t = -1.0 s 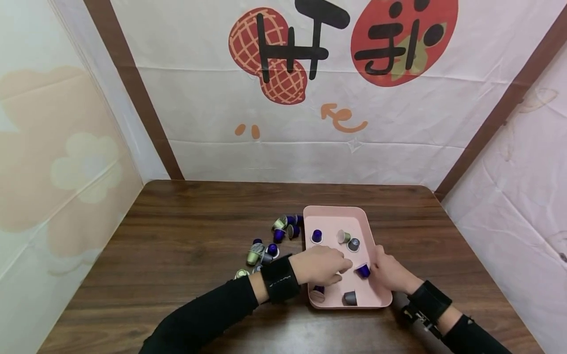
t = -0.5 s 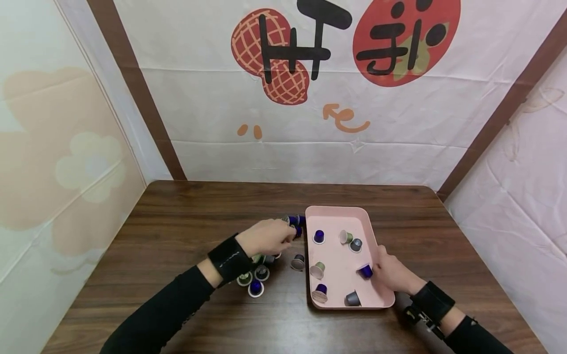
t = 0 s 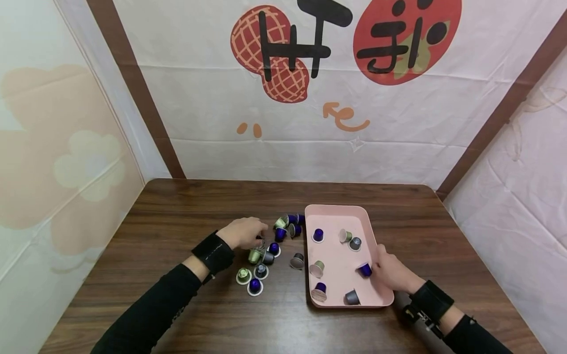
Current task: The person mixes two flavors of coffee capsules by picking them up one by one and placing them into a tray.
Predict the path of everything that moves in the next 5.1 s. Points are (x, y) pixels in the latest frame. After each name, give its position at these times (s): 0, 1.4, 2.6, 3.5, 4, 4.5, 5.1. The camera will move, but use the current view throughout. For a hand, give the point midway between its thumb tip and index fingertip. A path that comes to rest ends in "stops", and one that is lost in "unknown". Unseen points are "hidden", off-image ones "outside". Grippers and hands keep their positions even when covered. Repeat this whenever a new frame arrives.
blue coffee capsule: (260, 241) (283, 233) (327, 246) (316, 251) stops
green coffee capsule: (255, 256) (255, 256) (255, 256) (255, 256) (256, 256) (256, 253) (273, 240)
left hand: (252, 241) (276, 235) (321, 246) (261, 248) (249, 256) (246, 258) (269, 242)

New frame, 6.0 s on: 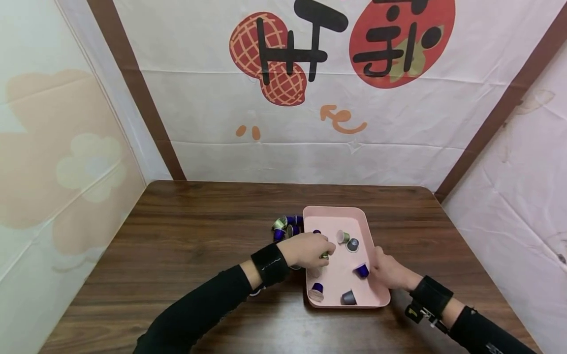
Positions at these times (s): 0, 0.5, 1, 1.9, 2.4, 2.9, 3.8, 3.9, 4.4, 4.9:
green coffee capsule: (324, 256) (335, 262) (328, 272) stops
green coffee capsule: (242, 276) (242, 276) (242, 276) (242, 276) (242, 272) (244, 270) (260, 249) (267, 247) (304, 253) (325, 259)
left hand: (317, 258) (327, 265) (311, 250) (233, 259) (232, 269) (236, 269) (254, 250) (262, 250) (294, 253) (314, 255)

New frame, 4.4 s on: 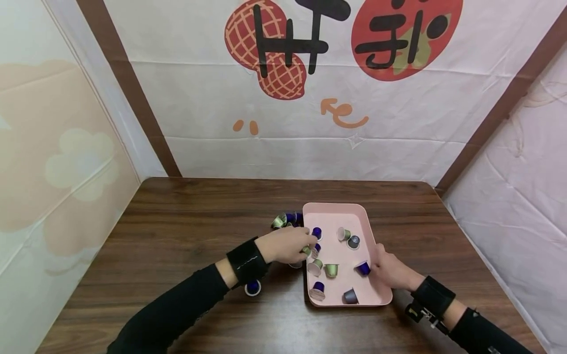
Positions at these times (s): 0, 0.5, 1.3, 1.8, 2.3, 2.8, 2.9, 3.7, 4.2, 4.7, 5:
green coffee capsule: (307, 251) (327, 256) stops
blue coffee capsule: (252, 287) (252, 287) (252, 287) (253, 285) (253, 290) (257, 286) (261, 281) (300, 235) (311, 214) (314, 219) (311, 222)
left hand: (297, 252) (317, 253) (255, 257) (247, 285) (244, 293) (249, 291) (253, 285) (293, 239) (303, 219) (301, 214) (279, 233)

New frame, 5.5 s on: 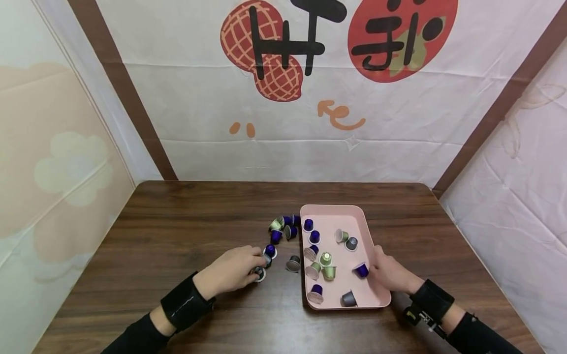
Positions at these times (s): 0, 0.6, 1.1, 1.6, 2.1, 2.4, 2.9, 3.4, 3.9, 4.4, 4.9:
gray coffee capsule: (259, 273) (260, 281) (271, 273) (297, 254) (313, 244) (319, 244) (327, 238) stops
left hand: (250, 274) (250, 285) (262, 278) (291, 257) (305, 249) (311, 242) (301, 231) (265, 249) (253, 265) (252, 270) (262, 260)

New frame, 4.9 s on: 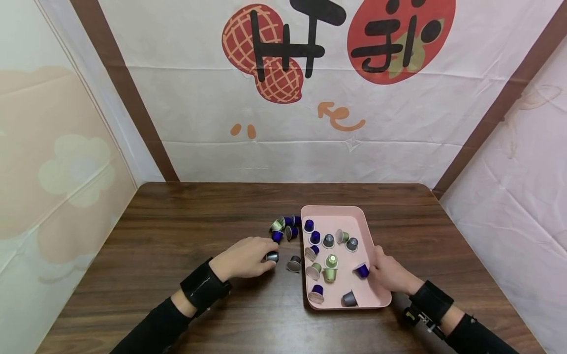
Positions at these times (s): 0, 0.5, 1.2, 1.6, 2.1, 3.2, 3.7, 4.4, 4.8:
gray coffee capsule: (272, 257) (297, 250) (327, 244) (337, 250) (343, 246) stops
blue coffee capsule: (273, 251) (273, 251) (273, 251) (273, 251) (273, 251) (270, 256) (270, 255) (282, 242) (297, 236)
left hand: (264, 261) (289, 252) (318, 247) (328, 241) (288, 237) (260, 259) (262, 257) (275, 246) (290, 240)

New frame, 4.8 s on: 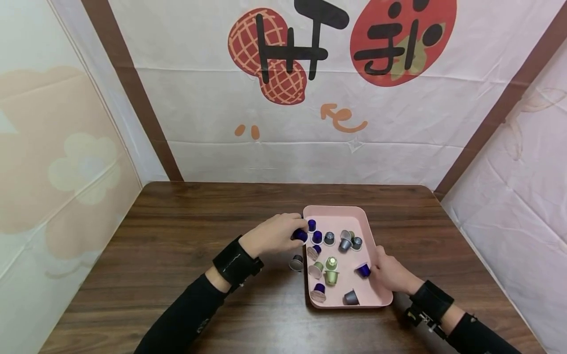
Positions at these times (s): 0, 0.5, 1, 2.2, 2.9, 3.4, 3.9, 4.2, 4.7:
blue coffee capsule: (300, 235) (322, 242) (328, 253) stops
gray coffee capsule: (297, 263) hidden hidden (295, 264) (291, 255) (293, 239) (301, 227) (314, 222) (320, 216)
left hand: (294, 239) (314, 245) (317, 241) (288, 266) (284, 256) (288, 239) (295, 227) (307, 223) (312, 218)

